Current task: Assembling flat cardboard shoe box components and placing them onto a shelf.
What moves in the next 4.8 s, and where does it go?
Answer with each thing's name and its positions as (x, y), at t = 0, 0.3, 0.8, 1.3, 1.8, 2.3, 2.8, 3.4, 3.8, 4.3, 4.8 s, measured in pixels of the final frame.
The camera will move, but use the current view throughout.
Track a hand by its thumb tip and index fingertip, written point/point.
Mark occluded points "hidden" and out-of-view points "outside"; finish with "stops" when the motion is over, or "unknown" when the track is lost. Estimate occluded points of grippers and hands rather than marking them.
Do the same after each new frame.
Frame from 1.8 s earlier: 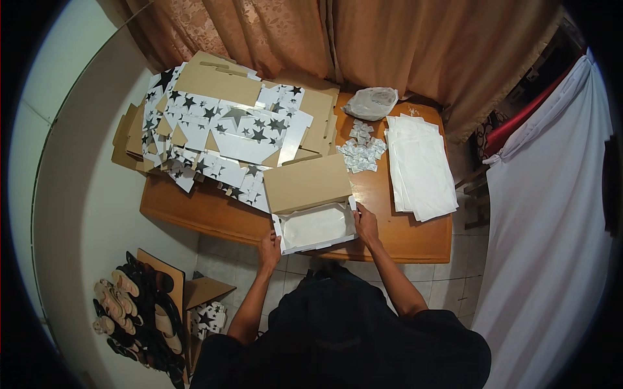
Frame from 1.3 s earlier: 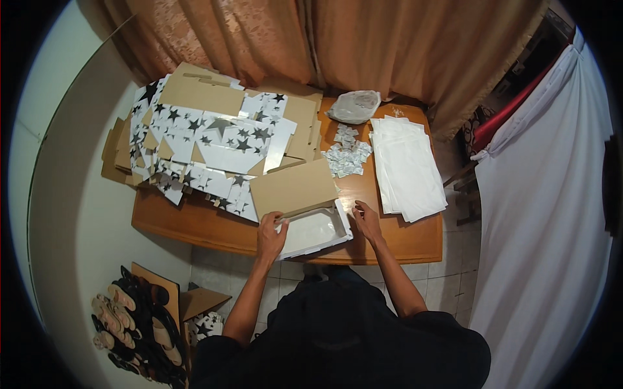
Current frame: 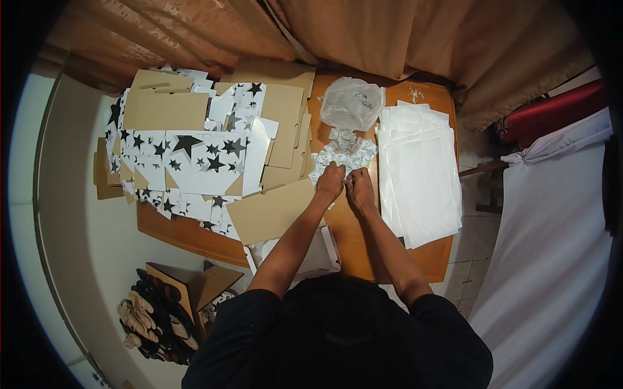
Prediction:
star-patterned shoe box with tissue lining: (287, 233) (287, 233) (287, 233) (287, 233) (285, 236) (293, 235) (289, 255) (296, 245) (296, 242) stops
small white silica gel packet: hidden (350, 184) (303, 240) (298, 248) (293, 254) (293, 254) hidden hidden hidden hidden hidden
left hand: (342, 178)/(341, 176) (343, 183)/(342, 182) (298, 245)/(297, 242) (280, 255)/(277, 248) (255, 202)/(247, 187) (267, 205)/(263, 187) (276, 250)/(271, 240) (292, 269)/(292, 261) stops
right hand: (348, 182)/(351, 177) (350, 188)/(352, 185) (306, 247)/(307, 242) (297, 254)/(297, 249) (281, 199)/(276, 184) (289, 185)/(285, 180) (298, 241)/(293, 233) (315, 266)/(311, 263) (316, 264)/(313, 262) (314, 267)/(311, 262) (320, 267)/(312, 262)

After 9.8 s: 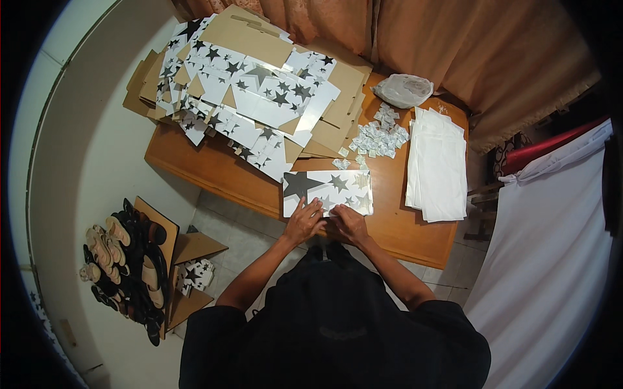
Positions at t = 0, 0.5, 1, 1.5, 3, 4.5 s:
star-patterned shoe box with tissue lining: (327, 194) (327, 193) (322, 197) (324, 217) hidden hidden
left hand: (321, 222)/(322, 212) (323, 221)/(323, 212) (365, 230)/(339, 219) (336, 244)/(309, 242) unknown
right hand: (333, 219)/(334, 211) (337, 216)/(336, 204) (360, 178)/(358, 170) (357, 221)/(351, 197) unknown

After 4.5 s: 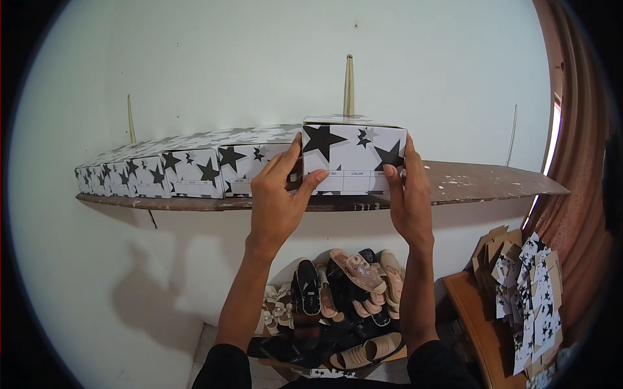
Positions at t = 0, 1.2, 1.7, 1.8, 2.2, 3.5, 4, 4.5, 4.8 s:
star-patterned shoe box with tissue lining: (352, 156) (340, 166) (338, 163) (338, 163) (338, 163) hidden hidden hidden hidden
star-patterned foldable shoe box blank: (538, 297) (538, 297) (538, 297) (538, 297) (538, 297) (538, 297) (538, 297) (541, 314) (545, 311)
left hand: (325, 173)/(299, 136) (334, 216)/(315, 187) (333, 306)/(332, 287) (334, 304)/(337, 291) (405, 335)/(410, 325) (524, 331)/(522, 328) (523, 323)/(520, 318) (521, 330)/(518, 328) (523, 330)/(520, 328)
right hand: (389, 164)/(409, 131) (362, 209)/(371, 186) (384, 289)/(398, 262) (388, 305)/(404, 280) (447, 359)/(461, 348) (536, 357)/(541, 353) (527, 341)/(535, 334) (521, 341)/(531, 331) (530, 338)/(535, 331)

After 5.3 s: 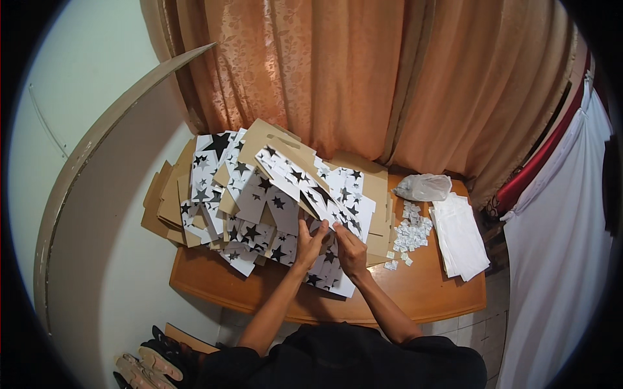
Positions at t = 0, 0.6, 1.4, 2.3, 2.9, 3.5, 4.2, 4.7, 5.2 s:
star-patterned foldable shoe box blank: (310, 189) (356, 206) (481, 298) (445, 283) (434, 283) (432, 284) (431, 281) (442, 279) (441, 280)
left hand: (325, 223)/(311, 212) (356, 245)/(352, 230) (455, 324)/(456, 310) (415, 305)/(414, 288) (425, 300)/(413, 280) (425, 300)/(417, 277) (424, 299)/(420, 277) (425, 294)/(427, 277) (427, 296)/(429, 291)
right hand: (339, 237)/(336, 226) (356, 275)/(378, 248) (474, 324)/(493, 303) (447, 294)/(462, 283) (429, 285)/(448, 269) (426, 289)/(441, 271) (431, 284)/(445, 256) (437, 322)/(438, 310) (438, 304)/(439, 301)

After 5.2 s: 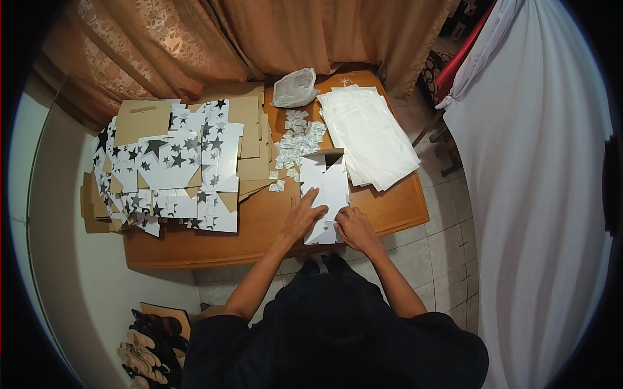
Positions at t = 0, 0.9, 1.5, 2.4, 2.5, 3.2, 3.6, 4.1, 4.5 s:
star-patterned foldable shoe box blank: (324, 197) (321, 200) (319, 205) (316, 209) (316, 210) (317, 208) (317, 208) (314, 209) (308, 191)
left hand: (322, 216)/(324, 210) (321, 219)/(323, 212) (317, 224)/(313, 199) (315, 230)/(317, 205) (315, 230)/(315, 205) (316, 230)/(314, 206) (317, 227)/(309, 197) (322, 221)/(289, 194) (305, 197)/(272, 182)
right hand: (334, 227)/(339, 222) (326, 227)/(336, 213) (325, 230)/(344, 204) (322, 180)/(309, 175) (325, 186)/(311, 184) (327, 194)/(317, 188) (331, 195)/(332, 176) (331, 201)/(338, 194) (322, 196)/(331, 172)

